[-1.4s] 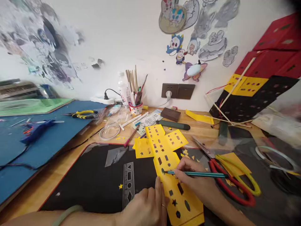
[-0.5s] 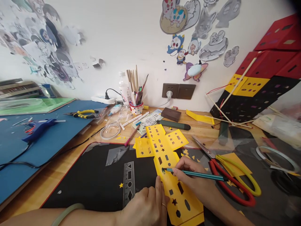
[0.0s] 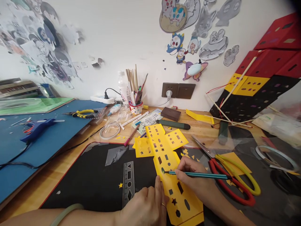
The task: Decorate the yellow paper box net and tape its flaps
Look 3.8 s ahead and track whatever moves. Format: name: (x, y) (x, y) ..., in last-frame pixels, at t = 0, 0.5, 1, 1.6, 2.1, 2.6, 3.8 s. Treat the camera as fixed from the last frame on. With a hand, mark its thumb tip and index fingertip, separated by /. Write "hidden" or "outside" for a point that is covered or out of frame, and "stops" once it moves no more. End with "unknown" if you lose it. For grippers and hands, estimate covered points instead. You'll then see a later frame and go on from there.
teal striped marker pen: (196, 175) (196, 176) (197, 172) (206, 172) (202, 172) stops
left hand: (165, 199)/(163, 191) (167, 199)/(164, 189) (166, 199)/(163, 190) (167, 201)/(164, 188) stops
right hand: (176, 169)/(182, 175) (176, 170)/(181, 176) (178, 166)/(180, 172) (180, 163)/(186, 170) (177, 163)/(184, 170) stops

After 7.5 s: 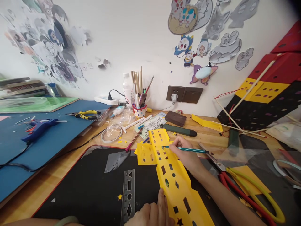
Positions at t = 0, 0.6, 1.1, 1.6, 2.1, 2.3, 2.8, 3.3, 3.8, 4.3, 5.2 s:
teal striped marker pen: (186, 149) (187, 149) (187, 150) (187, 149) (187, 148) (189, 145) (173, 133) (169, 132) stops
left hand: (171, 216)/(163, 199) (168, 215)/(164, 199) (167, 216)/(163, 199) (167, 215)/(164, 198) (170, 208)/(164, 203) (160, 175)/(161, 173) (152, 164)/(155, 162) (141, 146)/(149, 143) stops
right hand: (172, 146)/(177, 148) (173, 147)/(178, 149) (172, 147)/(176, 149) (172, 147)/(177, 149) (173, 145)/(178, 148) (174, 140)/(179, 144) (162, 132)/(166, 134) (157, 130)/(161, 132) stops

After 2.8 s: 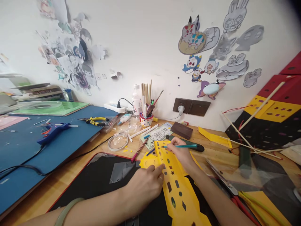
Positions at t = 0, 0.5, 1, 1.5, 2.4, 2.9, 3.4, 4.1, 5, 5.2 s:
teal striped marker pen: (180, 146) (175, 146) stops
left hand: (158, 179)/(160, 176) (147, 157)/(154, 154) stops

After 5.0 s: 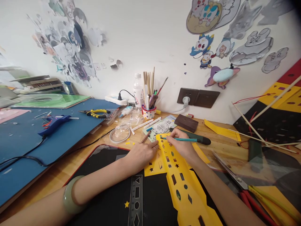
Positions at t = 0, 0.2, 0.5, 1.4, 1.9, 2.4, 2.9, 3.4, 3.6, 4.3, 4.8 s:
teal striped marker pen: (180, 139) (180, 139) (180, 139) (193, 135) (191, 137) (185, 141) (183, 142) stops
right hand: (168, 137)/(172, 140) (169, 137)/(172, 140) (169, 137)/(172, 139) (177, 132)/(181, 135) (177, 136)/(181, 139) (172, 141)/(177, 143) stops

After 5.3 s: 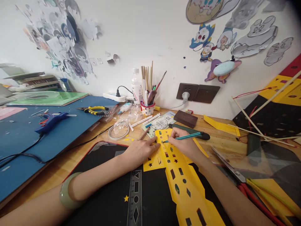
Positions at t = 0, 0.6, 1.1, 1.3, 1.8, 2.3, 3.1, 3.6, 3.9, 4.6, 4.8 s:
teal striped marker pen: (182, 137) (182, 138) (182, 138) (182, 137) (198, 131) (190, 134) stops
right hand: (170, 139)/(175, 140) (170, 139)/(175, 140) (170, 140)/(175, 140) (171, 140)/(175, 140) (180, 133)/(185, 136) (176, 134)/(179, 135) (174, 134)/(178, 136) (175, 135)/(179, 137) stops

